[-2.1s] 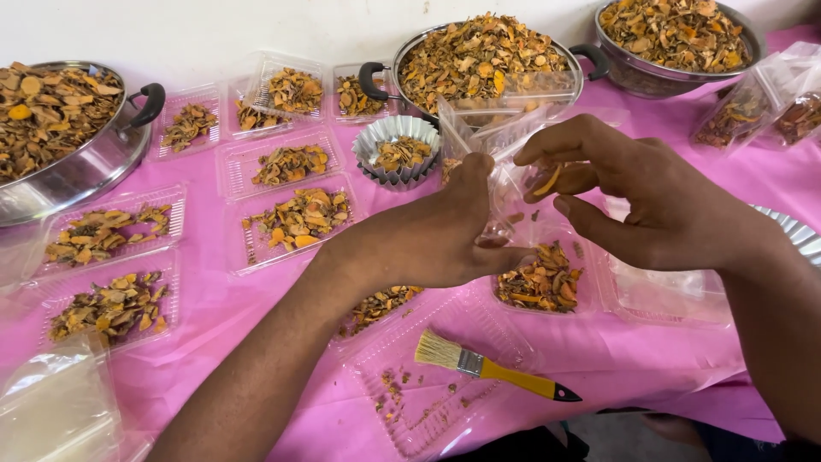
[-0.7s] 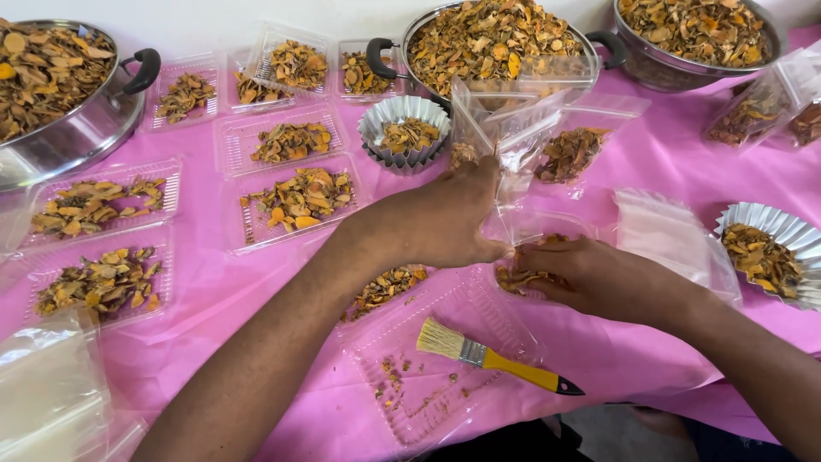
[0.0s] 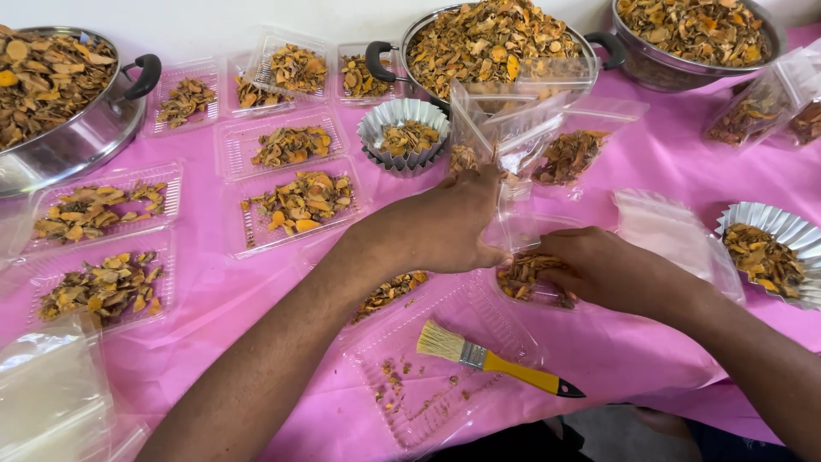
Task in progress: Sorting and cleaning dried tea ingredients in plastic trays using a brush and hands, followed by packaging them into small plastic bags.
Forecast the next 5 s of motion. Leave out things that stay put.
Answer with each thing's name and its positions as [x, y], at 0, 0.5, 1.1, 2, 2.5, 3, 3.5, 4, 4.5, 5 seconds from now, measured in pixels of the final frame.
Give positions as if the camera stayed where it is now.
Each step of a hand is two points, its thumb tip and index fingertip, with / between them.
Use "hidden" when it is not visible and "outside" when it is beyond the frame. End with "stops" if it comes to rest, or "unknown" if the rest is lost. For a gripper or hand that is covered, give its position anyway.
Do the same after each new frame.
small clear zip bag: [513, 203] [512, 211] [523, 211] [529, 172] [511, 190] [511, 191] [509, 201] [517, 201] [509, 198] [502, 200]
bunch of dried orange-brown tea pieces: [531, 275] [562, 243] [546, 212] [540, 275] [524, 269] [524, 274] [534, 269] [574, 193] [550, 274] [550, 274]
left hand: [504, 266]/[493, 190] [508, 270]/[500, 175] [535, 264]/[517, 212] [550, 229]/[510, 117] [534, 239]/[503, 141] [530, 245]/[503, 152] [521, 251]/[500, 160] [516, 259]/[498, 206] [507, 251]/[489, 197] [495, 256]/[483, 191]
right hand: [540, 276]/[528, 270] [579, 247]/[559, 223] [544, 223]/[555, 192] [551, 281]/[519, 235] [511, 286]/[519, 273] [507, 284]/[521, 287] [514, 280]/[516, 278] [573, 210]/[561, 191] [559, 205]/[538, 178] [550, 299]/[523, 249]

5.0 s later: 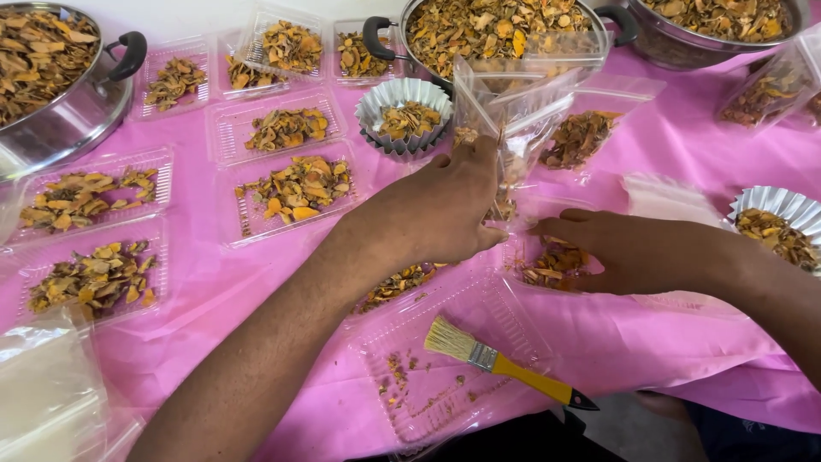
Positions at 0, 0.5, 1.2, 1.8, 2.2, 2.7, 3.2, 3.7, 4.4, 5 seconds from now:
small clear zip bag: [508, 185] [505, 183] [513, 185] [531, 172] [523, 167] [516, 171] [520, 172] [531, 174] [531, 148] [511, 143]
bunch of dried orange-brown tea pieces: [554, 263] [549, 266] [565, 261] [548, 170] [524, 179] [517, 184] [520, 185] [533, 187] [523, 161] [501, 158]
left hand: [500, 244]/[488, 175] [497, 243]/[485, 175] [507, 245]/[493, 176] [535, 229]/[507, 163] [517, 232]/[497, 164] [512, 234]/[494, 164] [510, 237]/[494, 162] [526, 236]/[503, 178] [553, 198]/[528, 124] [525, 191]/[493, 118]
right hand: [556, 287]/[528, 236] [568, 281]/[539, 267] [562, 267]/[552, 263] [550, 179]/[541, 164] [598, 270]/[558, 239] [573, 281]/[574, 279] [561, 257]/[572, 259] [589, 193]/[581, 184] [591, 163]/[526, 132] [580, 267]/[530, 241]

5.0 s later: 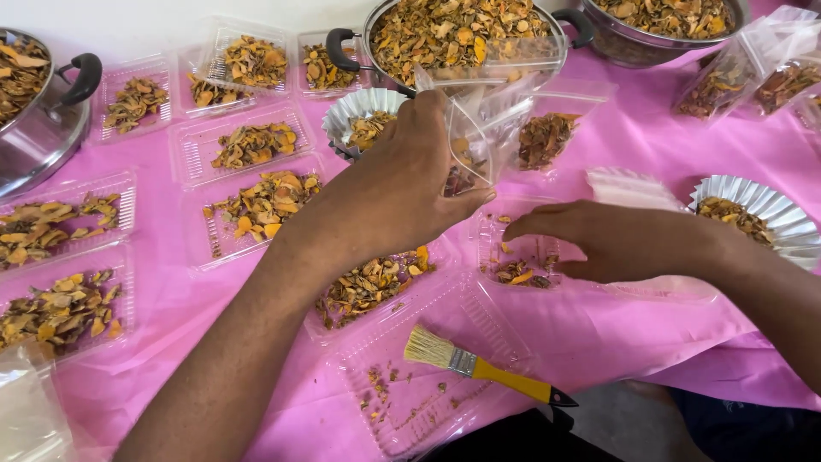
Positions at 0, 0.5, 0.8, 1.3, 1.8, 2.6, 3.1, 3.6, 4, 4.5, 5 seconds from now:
left hand: [488, 198]/[454, 128] [489, 203]/[458, 134] [485, 205]/[459, 125] [482, 211]/[457, 137] [482, 210]/[455, 140] [482, 210]/[460, 129] [485, 216]/[456, 149] [489, 214]/[459, 142] [488, 213]/[458, 140] [488, 210]/[460, 134] [492, 214]/[460, 144]
right hand: [551, 267]/[503, 244] [529, 253]/[506, 223] [520, 242]/[515, 246] [570, 241]/[545, 229] [564, 266]/[561, 259] [534, 278]/[508, 249] [522, 273]/[503, 269] [521, 291]/[488, 287] [522, 293]/[490, 285] [530, 295]/[509, 292] [534, 264]/[522, 263]

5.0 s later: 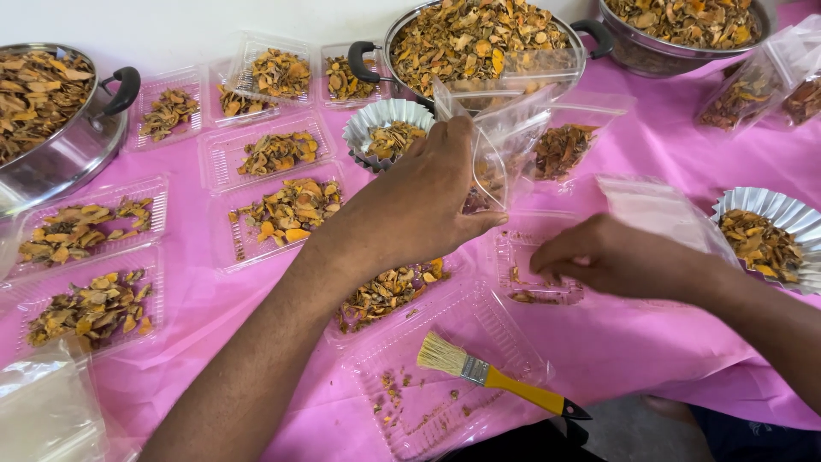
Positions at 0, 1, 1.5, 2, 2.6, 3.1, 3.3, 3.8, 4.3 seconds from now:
left hand: [503, 224]/[473, 156] [518, 228]/[484, 178] [497, 214]/[472, 151] [496, 215]/[470, 144] [510, 226]/[479, 160] [499, 223]/[469, 163] [498, 222]/[472, 151] [500, 225]/[472, 150] [514, 219]/[497, 141]
right hand: [546, 274]/[534, 273] [557, 172]/[533, 151] [545, 305]/[506, 291] [543, 306]/[521, 302] [576, 153]/[559, 137] [577, 290]/[533, 263] [563, 293]/[526, 279] [565, 288]/[564, 296] [528, 167]/[502, 151]

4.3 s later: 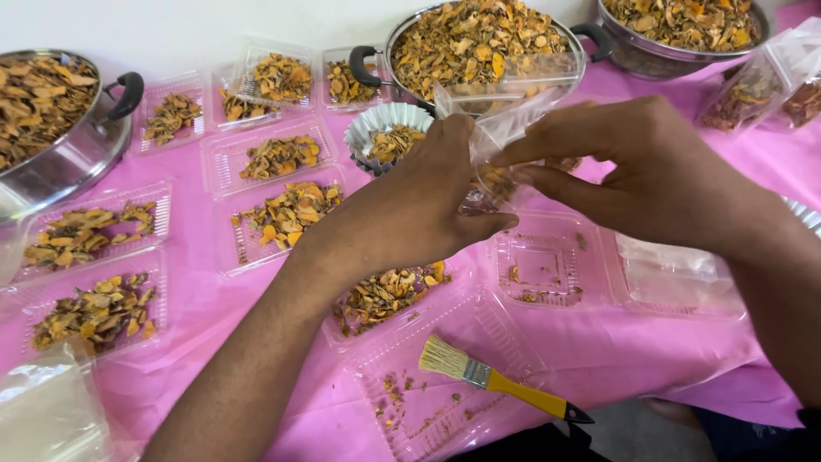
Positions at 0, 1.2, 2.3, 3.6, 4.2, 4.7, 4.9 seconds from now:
small clear zip bag: [491, 173] [449, 153] [478, 138] [525, 168] [533, 166] [520, 177] [499, 183]
bunch of dried orange-brown tea pieces: [489, 189] [434, 193] [475, 157] [524, 198] [535, 196] [520, 199] [496, 209]
left hand: [513, 222]/[495, 145] [435, 59]/[403, 118] [444, 98]/[442, 118] [458, 195]/[442, 203] [443, 190]/[427, 206] [470, 148]/[418, 179] [471, 169]/[419, 198]
right hand: [526, 170]/[500, 155] [499, 160]/[474, 127] [499, 69]/[506, 60] [498, 144]/[514, 154] [517, 145]/[513, 144] [516, 132]/[511, 136] [507, 173]/[516, 162]

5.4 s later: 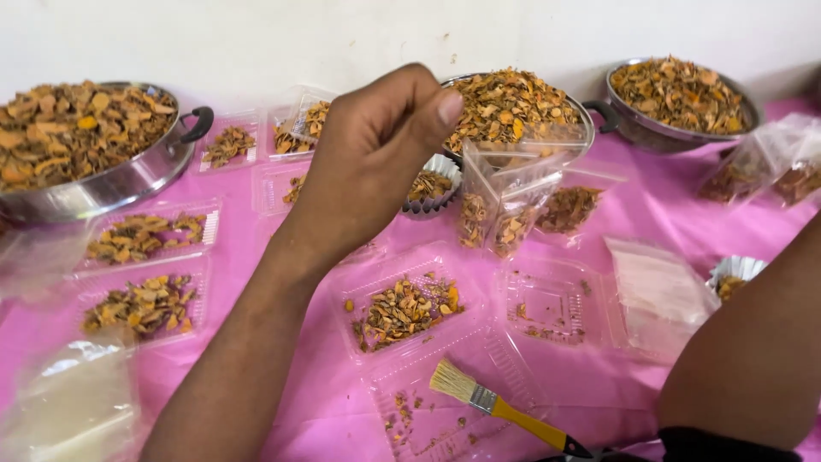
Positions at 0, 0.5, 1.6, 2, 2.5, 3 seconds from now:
small clear zip bag: [518, 233] [514, 245] [731, 143] [634, 181] [582, 197] [582, 197]
bunch of dried orange-brown tea pieces: [519, 247] [518, 255] [734, 143] [630, 193] hidden hidden
left hand: [457, 101]/[420, 147] [461, 124]/[451, 164] [507, 194]/[489, 195] [502, 193]/[481, 190] [493, 207]/[470, 214] [398, 298]/[393, 302]
right hand: [570, 255]/[580, 275] [592, 240]/[611, 259] [782, 95]/[776, 99] [652, 154]/[647, 152] [635, 170]/[633, 153] [536, 432]/[499, 387]

